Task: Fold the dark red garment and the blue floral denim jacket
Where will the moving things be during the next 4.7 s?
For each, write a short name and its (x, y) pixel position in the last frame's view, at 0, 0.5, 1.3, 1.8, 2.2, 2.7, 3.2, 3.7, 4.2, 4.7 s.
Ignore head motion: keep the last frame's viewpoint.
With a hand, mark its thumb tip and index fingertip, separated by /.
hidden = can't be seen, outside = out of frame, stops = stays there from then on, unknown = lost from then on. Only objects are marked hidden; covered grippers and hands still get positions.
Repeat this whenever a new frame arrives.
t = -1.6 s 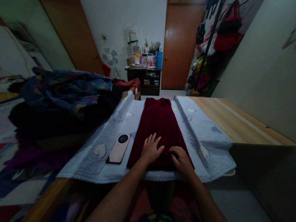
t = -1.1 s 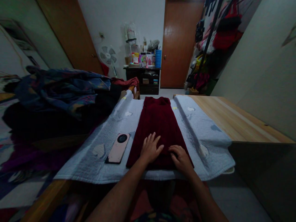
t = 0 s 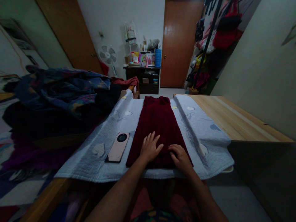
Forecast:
right hand: (172, 153)/(167, 151) (172, 153)/(167, 151) (169, 157)/(164, 149) (176, 147)/(171, 144) (167, 146)/(164, 138) (168, 149)/(170, 140) (176, 150)/(174, 143) (163, 146)/(162, 138) stops

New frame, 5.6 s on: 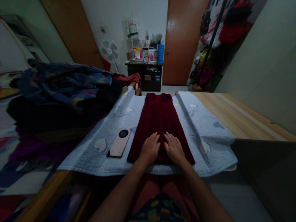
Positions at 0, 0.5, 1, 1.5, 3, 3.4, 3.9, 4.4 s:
left hand: (159, 143)/(160, 136) (149, 142)/(151, 136) (157, 138)/(160, 132) (162, 144)/(163, 136) (163, 145)/(164, 136) (162, 145)/(164, 136) (160, 145)/(163, 136) unknown

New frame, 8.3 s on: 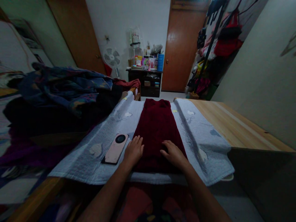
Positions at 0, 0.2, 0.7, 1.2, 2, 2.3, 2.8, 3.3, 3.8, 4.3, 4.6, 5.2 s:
left hand: (142, 145)/(142, 138) (142, 145)/(143, 139) (142, 145)/(143, 136) (144, 133)/(143, 126) (150, 131)/(152, 126) (153, 132)/(152, 126) (155, 135)/(156, 128) (161, 141)/(160, 130) stops
right hand: (161, 150)/(160, 144) (157, 138)/(157, 136) (149, 141)/(149, 134) unknown

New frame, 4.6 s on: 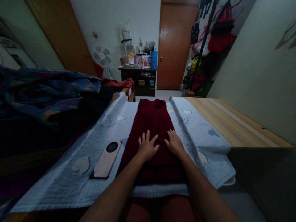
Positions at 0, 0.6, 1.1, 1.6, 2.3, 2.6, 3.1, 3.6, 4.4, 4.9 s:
dark red garment: (153, 134) (153, 134) (153, 134) (153, 134) (153, 134) (153, 134) (152, 130) (152, 128) stops
right hand: (165, 139)/(168, 131) (170, 151)/(170, 142) (172, 131)/(170, 130) (164, 128)/(167, 123) (160, 112)/(163, 111) (161, 109)/(163, 108) (163, 109)/(163, 106) unknown

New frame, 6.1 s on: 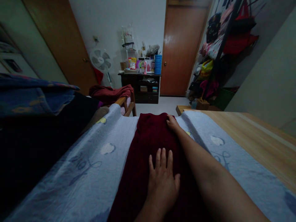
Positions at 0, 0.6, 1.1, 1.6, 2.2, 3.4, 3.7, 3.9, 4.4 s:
left hand: (175, 173)/(172, 152) (176, 172)/(169, 154) (176, 173)/(169, 154) (168, 165)/(168, 154) (148, 157)/(147, 145) (146, 154)/(147, 143) (146, 146)/(146, 138) (145, 139)/(144, 132) (146, 129)/(142, 127)
right hand: (167, 120)/(166, 115) (161, 131)/(163, 124) (159, 128)/(162, 123) (165, 125)/(161, 123) (156, 144)/(154, 138) (152, 148)/(152, 139) stops

